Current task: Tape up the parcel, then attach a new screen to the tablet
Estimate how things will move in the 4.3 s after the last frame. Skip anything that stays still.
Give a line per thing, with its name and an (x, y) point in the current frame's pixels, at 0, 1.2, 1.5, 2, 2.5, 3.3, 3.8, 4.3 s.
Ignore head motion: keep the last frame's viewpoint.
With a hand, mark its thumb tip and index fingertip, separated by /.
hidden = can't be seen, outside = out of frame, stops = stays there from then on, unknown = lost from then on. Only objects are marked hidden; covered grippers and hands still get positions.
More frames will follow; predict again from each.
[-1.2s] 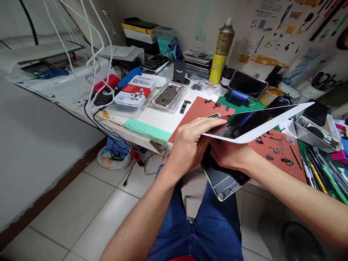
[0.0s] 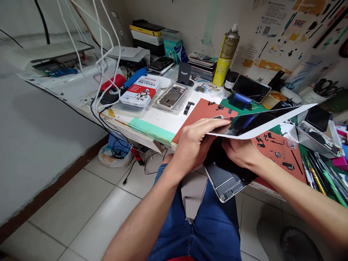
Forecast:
left hand: (219, 131)/(233, 124) (222, 134)/(234, 126) (223, 134)/(233, 126) (224, 134)/(234, 127) stops
right hand: (224, 139)/(214, 128) (219, 142)/(212, 131) (219, 143)/(212, 129) (217, 143)/(212, 127) (219, 142)/(213, 126) (217, 143)/(211, 127) (228, 145)/(217, 141) (222, 143)/(211, 139)

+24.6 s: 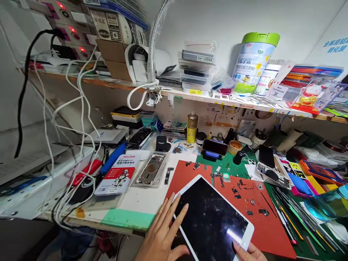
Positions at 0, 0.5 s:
left hand: (183, 237)/(189, 208) (200, 250)/(205, 215)

